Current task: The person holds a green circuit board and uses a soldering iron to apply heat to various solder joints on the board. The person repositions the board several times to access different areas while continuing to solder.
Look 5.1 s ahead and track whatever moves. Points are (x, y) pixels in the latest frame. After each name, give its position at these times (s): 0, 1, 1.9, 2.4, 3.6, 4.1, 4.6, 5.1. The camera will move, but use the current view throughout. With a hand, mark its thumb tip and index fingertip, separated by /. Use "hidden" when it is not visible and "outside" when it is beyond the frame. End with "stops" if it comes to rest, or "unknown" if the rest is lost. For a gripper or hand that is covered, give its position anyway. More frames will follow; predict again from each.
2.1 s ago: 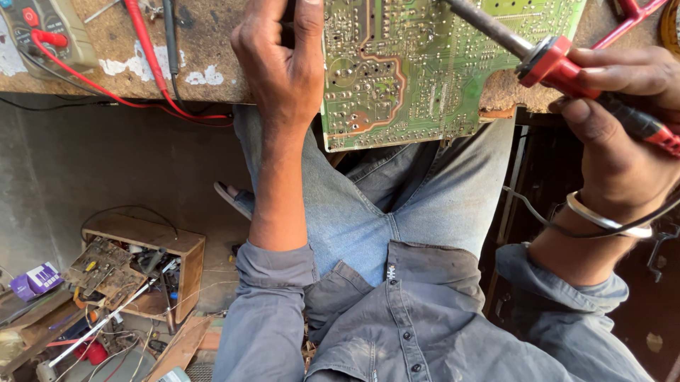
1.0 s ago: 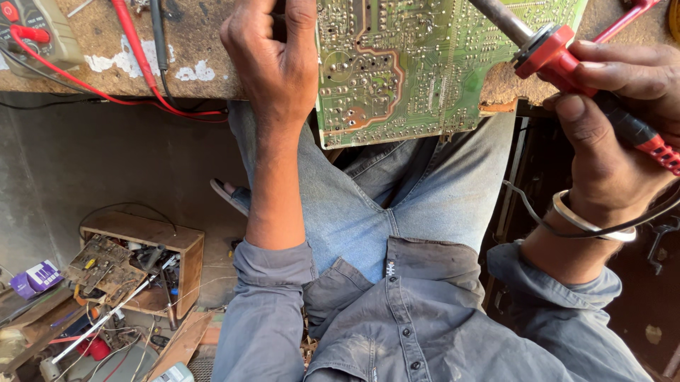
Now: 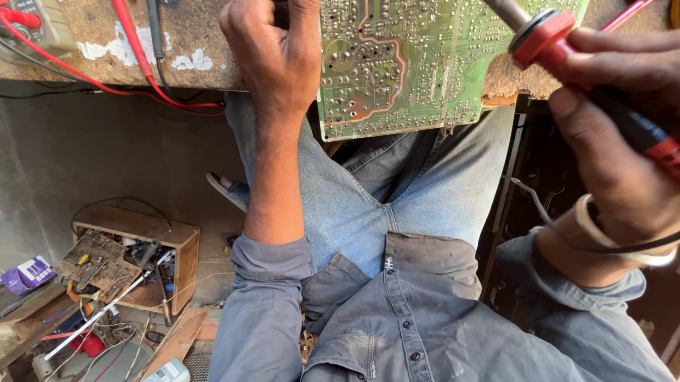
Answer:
green circuit board: (427, 57) (426, 57) (428, 61) (428, 58) (425, 32) (424, 36) stops
red-handled soldering iron: (558, 51) (525, 80) (527, 84) (533, 77) (569, 23) (563, 24) (562, 25) (565, 20)
left hand: outside/(291, 28) outside/(291, 30) outside/(292, 27) outside/(284, 34) outside outside outside outside
right hand: (564, 93)/(583, 73) (527, 108)/(550, 99) (525, 114)/(544, 94) (529, 106)/(556, 87) (618, 36)/(593, 18) (613, 39)/(583, 20) (615, 35)/(583, 22) (620, 31)/(588, 18)

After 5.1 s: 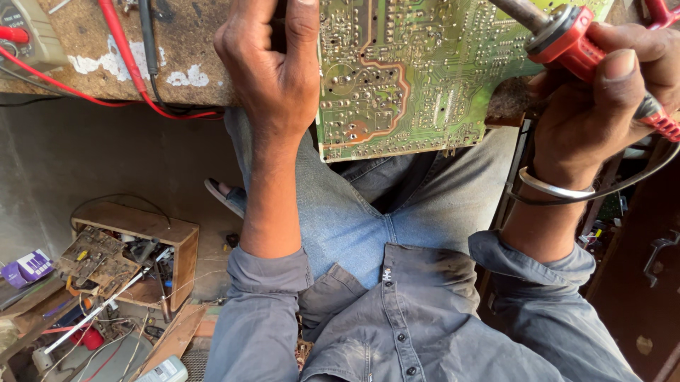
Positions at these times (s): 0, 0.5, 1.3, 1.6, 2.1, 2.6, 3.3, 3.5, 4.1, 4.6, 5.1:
red-handled soldering iron: (574, 48) (599, 33) (589, 31) (566, 47) (547, 57) stops
left hand: outside/(311, 1) outside outside outside outside outside outside outside/(309, 2) (303, 2)/(310, 7) stops
right hand: (632, 65)/(597, 46) (648, 57)/(619, 28) (627, 68)/(610, 27) (601, 83)/(596, 44) (570, 99)/(576, 55) (568, 96)/(571, 56) stops

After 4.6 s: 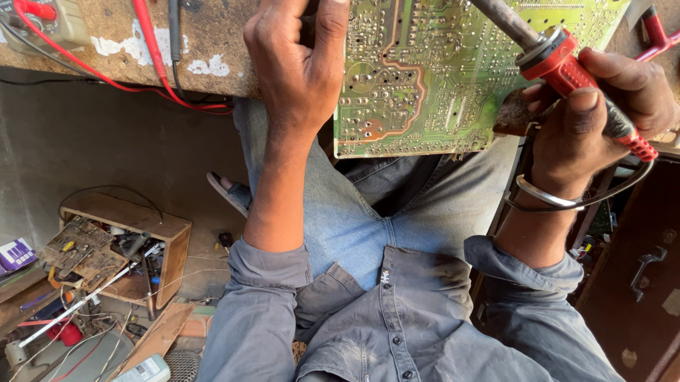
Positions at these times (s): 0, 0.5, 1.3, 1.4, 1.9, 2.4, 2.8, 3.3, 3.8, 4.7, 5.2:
red-handled soldering iron: (561, 68) (559, 67) (559, 67) (558, 67) (556, 68) (554, 68) (558, 65) (572, 57) (585, 54) (573, 55) (566, 57)
left hand: outside/(340, 4) outside/(340, 4) outside outside outside outside outside outside outside outside/(340, 7) outside/(338, 18)
right hand: (587, 106)/(588, 69) (585, 103)/(588, 66) (582, 105)/(587, 65) (582, 107)/(587, 64) (581, 102)/(584, 61) (576, 102)/(580, 61) (574, 100)/(585, 59) (590, 94)/(598, 51) (611, 90)/(609, 55) (580, 96)/(600, 53) (577, 95)/(595, 54)

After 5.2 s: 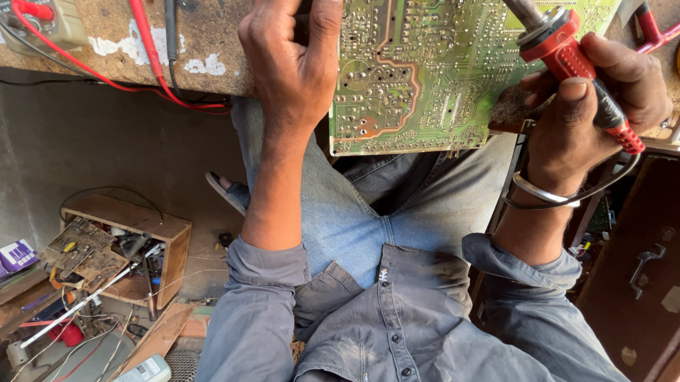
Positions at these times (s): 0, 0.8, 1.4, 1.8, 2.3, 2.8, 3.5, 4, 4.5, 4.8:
green circuit board: (443, 66) (442, 64) (442, 64) (442, 62) (460, 22) outside (456, 7) (457, 36) (452, 65) (445, 64)
red-handled soldering iron: (562, 54) (560, 52) (561, 51) (559, 50) (569, 47) outside outside outside outside (574, 45)
left hand: outside/(332, 16) outside/(332, 11) outside/(334, 7) outside outside outside outside outside outside outside
right hand: (572, 92)/(591, 51) (569, 95)/(588, 49) (569, 93)/(587, 47) (568, 90)/(585, 47) (587, 77)/(591, 47) outside outside outside outside (617, 67)/(619, 41)

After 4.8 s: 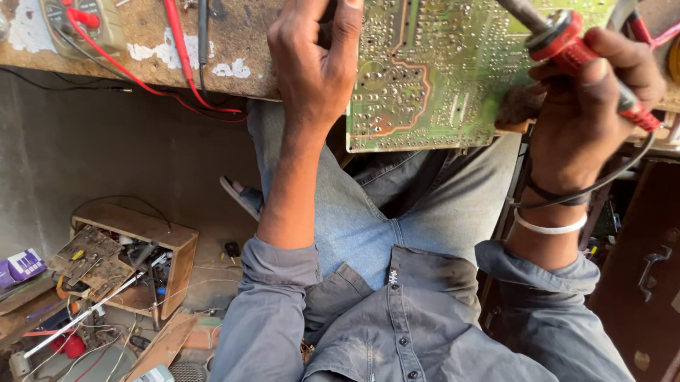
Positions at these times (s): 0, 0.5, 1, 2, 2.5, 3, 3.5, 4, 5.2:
red-handled soldering iron: (571, 51) (567, 61) (567, 63) (573, 52) (573, 43) (579, 45) (568, 54) (573, 53) (582, 39)
left hand: outside/(354, 2) outside outside/(354, 11) outside/(340, 36) (357, 4)/(339, 46) (360, 4)/(340, 40) (358, 3)/(345, 35) (360, 3)/(341, 42) (360, 4)/(336, 47)
right hand: (609, 69)/(611, 47) (598, 79)/(597, 52) (591, 86)/(597, 62) (577, 91)/(604, 55) (579, 88)/(597, 47) (598, 91)/(607, 51) (582, 93)/(600, 55) (589, 91)/(603, 57) (617, 73)/(602, 52)

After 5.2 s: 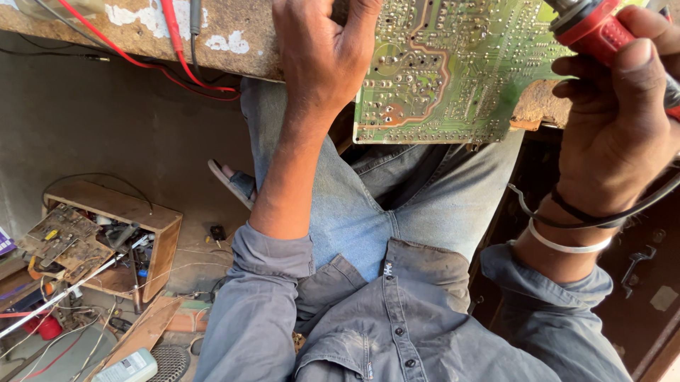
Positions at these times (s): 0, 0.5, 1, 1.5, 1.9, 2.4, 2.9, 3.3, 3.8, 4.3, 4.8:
green circuit board: (465, 62) (464, 58) (467, 47) (472, 44) (472, 45) (467, 55) (468, 56) (471, 56) (469, 54) stops
red-handled soldering iron: (601, 34) (600, 27) (569, 41) (551, 66) (549, 62) (584, 39) (577, 46) (562, 59) (551, 52) (553, 53) (543, 55)
left hand: outside/(347, 31) outside/(342, 28) outside outside outside outside/(357, 9) outside/(351, 8) outside/(361, 6) outside/(350, 16) outside/(345, 25) outside/(342, 19)
right hand: (637, 71)/(620, 48) (608, 74)/(623, 34) (559, 86)/(587, 57) (536, 97)/(572, 62) (542, 88)/(568, 60) (613, 61)/(607, 42) (611, 78)/(600, 53) (594, 84)/(582, 59) (581, 75)/(570, 54) (583, 78)/(569, 52) (568, 83)/(563, 49)

